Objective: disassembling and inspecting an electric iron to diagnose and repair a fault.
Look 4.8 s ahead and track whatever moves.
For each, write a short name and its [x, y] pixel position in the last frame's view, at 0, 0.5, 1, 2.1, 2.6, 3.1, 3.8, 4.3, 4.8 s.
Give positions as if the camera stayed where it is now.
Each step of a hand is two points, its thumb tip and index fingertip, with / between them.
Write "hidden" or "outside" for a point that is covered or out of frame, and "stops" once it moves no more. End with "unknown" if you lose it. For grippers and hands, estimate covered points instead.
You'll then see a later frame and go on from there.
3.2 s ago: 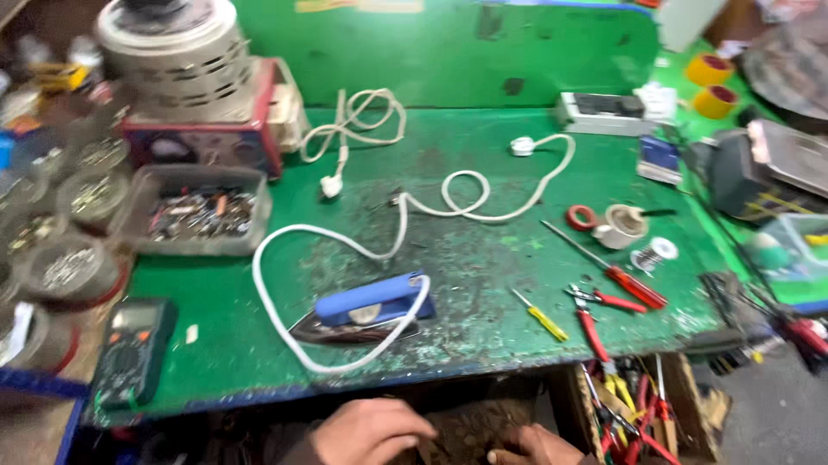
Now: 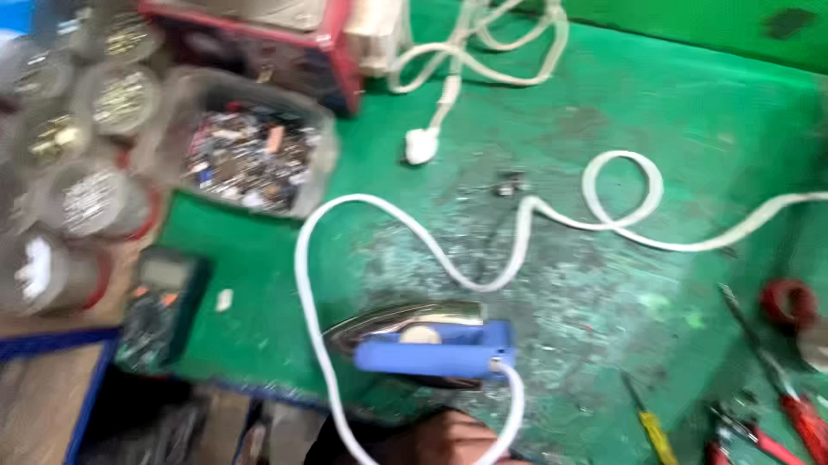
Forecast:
blue electric iron: [424, 346] [424, 346] [424, 346] [423, 362] [435, 358] [430, 359] [429, 370] [428, 373] [426, 382]
iron's white power cord with plug: [520, 232] [520, 246] [519, 275] [503, 287] stops

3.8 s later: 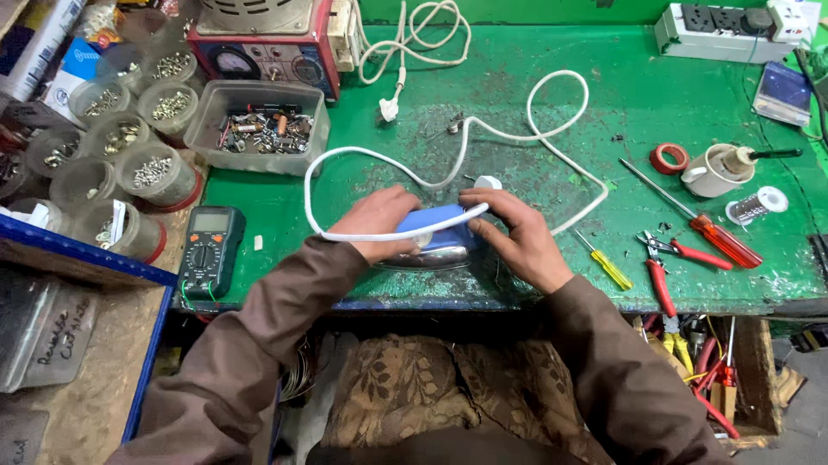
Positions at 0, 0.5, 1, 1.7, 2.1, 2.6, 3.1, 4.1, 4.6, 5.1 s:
blue electric iron: [431, 235] [430, 236] [430, 236] [431, 236] [430, 237] [449, 235] stops
iron's white power cord with plug: [463, 145] [463, 145] [463, 145] [463, 145] [463, 145] [467, 155] [458, 191] outside outside [667, 76]
left hand: [418, 251]/[416, 214] [419, 255]/[419, 217] [432, 253]/[410, 217] [436, 253]/[409, 218] [417, 267]/[399, 195] [353, 221]/[359, 160] [379, 112]/[425, 119] [409, 66]/[433, 55] [442, 74]/[450, 88] [466, 82]/[488, 80]
right hand: [468, 222]/[461, 201] [469, 224]/[460, 202] [468, 224]/[462, 203] [470, 223]/[464, 202] [536, 221]/[530, 183] [533, 235]/[528, 205] [531, 189]/[520, 148] unknown

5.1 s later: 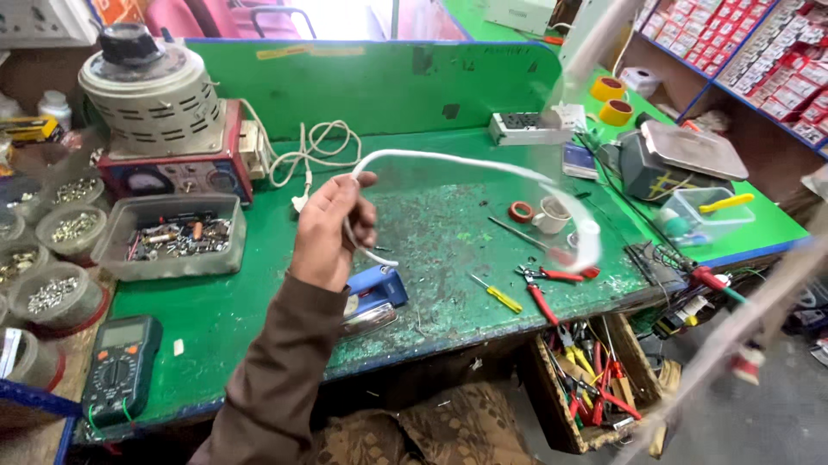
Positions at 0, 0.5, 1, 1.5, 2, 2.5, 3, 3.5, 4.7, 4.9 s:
iron's white power cord with plug: [479, 163] [399, 215] [362, 225] [415, 225] [431, 269] [370, 239] [378, 233] [341, 297] [365, 250] [361, 255]
left hand: [354, 179]/[370, 177] [344, 228]/[397, 257] [300, 199]/[316, 229] [369, 202]/[388, 216] [391, 263]/[391, 283] [302, 196]/[320, 222] [367, 226]/[387, 229] [303, 253]/[325, 268] [322, 230]/[328, 221] [327, 235]/[331, 220]
right hand: [574, 145]/[520, 61] [451, 164]/[453, 153] unknown

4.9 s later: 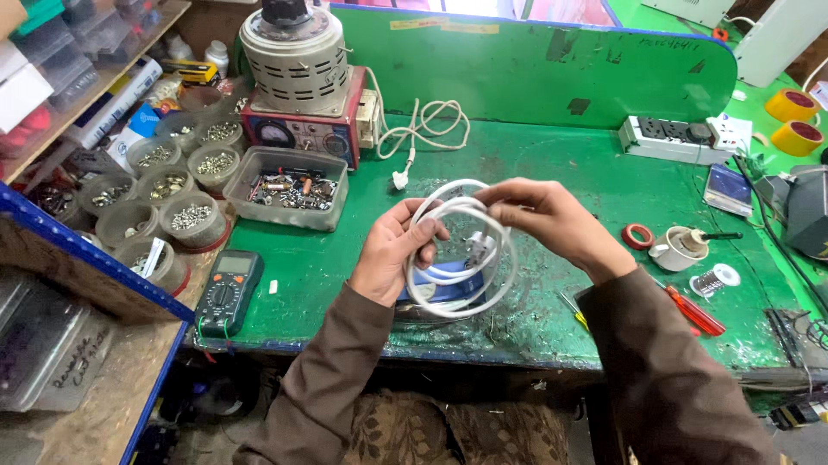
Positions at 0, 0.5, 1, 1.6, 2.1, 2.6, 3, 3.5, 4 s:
iron's white power cord with plug: [461, 248] [461, 239] [465, 249] [474, 259] [481, 267] [512, 250] [510, 250] [535, 259] [499, 260]
left hand: [434, 221]/[439, 206] [407, 198]/[412, 196] [425, 205]/[426, 211] [443, 223]/[448, 219] [449, 206]/[461, 211] [442, 217]/[441, 188] [483, 253]/[491, 256] [501, 246]/[519, 253] [461, 249]/[484, 294]
right hand: [485, 214]/[475, 203] [699, 136]/[697, 129] [526, 463]/[525, 460] [519, 266]/[523, 266] [527, 329]/[531, 272] [618, 174]/[611, 173] [622, 179]/[610, 182] [640, 228]/[626, 225] [564, 169]/[563, 171]

